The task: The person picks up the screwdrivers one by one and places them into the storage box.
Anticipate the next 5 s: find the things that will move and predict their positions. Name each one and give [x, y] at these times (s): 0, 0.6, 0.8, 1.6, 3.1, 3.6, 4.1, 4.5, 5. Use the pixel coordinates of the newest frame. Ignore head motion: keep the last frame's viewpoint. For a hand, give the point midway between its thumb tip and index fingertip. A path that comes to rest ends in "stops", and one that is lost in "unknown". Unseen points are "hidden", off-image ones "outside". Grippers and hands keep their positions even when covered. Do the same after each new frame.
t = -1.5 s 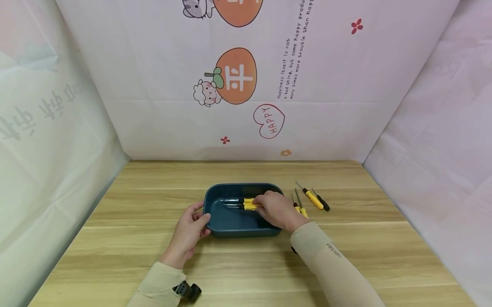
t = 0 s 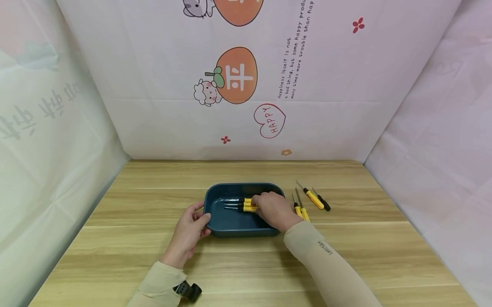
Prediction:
right hand: [259, 209] [259, 209] [259, 208] [259, 208] [258, 208] [258, 208] [256, 206] [255, 203] [254, 197]

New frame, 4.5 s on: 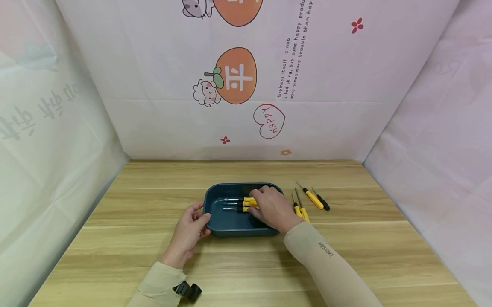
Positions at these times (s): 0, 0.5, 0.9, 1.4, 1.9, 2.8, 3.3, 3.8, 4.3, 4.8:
right hand: [254, 203] [253, 197] [253, 195] [254, 194] [257, 193] [271, 188] [282, 184] [293, 182] [301, 182] [308, 185]

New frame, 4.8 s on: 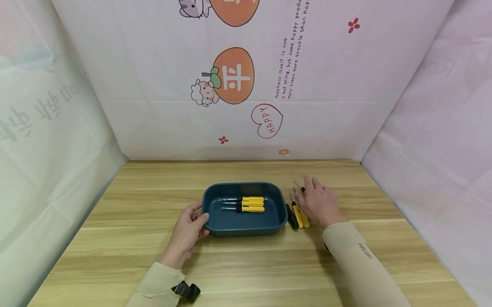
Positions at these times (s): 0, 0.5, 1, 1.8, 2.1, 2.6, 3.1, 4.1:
right hand: [306, 184] [309, 188] [308, 190] [312, 201] [313, 204] [313, 208] [313, 208] [311, 199]

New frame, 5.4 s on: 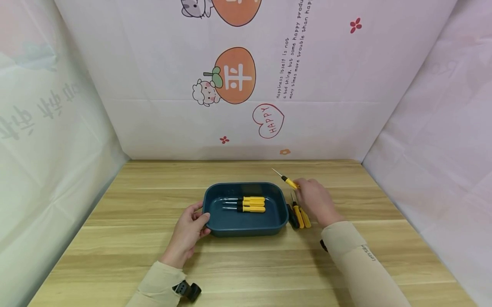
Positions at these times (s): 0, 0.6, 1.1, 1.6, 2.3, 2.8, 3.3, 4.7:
yellow-handled screwdriver with black collar: [289, 182] [281, 182] [273, 184] [269, 187] [261, 192] [255, 197] [250, 202] [245, 213]
right hand: [300, 186] [293, 186] [286, 188] [281, 190] [273, 196] [268, 200] [264, 204] [260, 214]

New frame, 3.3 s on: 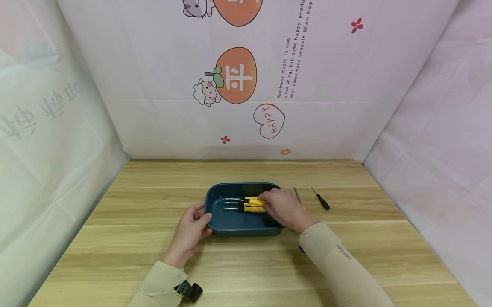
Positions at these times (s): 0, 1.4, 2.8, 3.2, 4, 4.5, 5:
yellow-handled screwdriver with black collar: [251, 202] [246, 213] stops
right hand: [265, 204] [261, 214] stops

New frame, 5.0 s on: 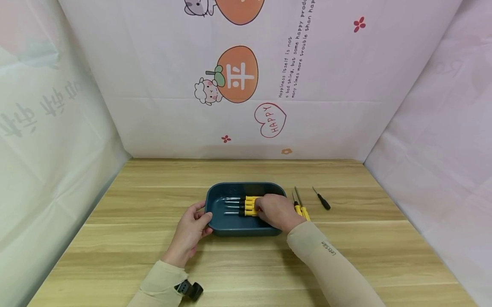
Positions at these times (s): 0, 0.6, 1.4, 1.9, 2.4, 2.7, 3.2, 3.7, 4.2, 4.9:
right hand: [261, 212] [262, 213] [262, 212] [259, 206] [257, 200] [255, 197] [255, 194] [257, 194] [264, 191] [280, 185]

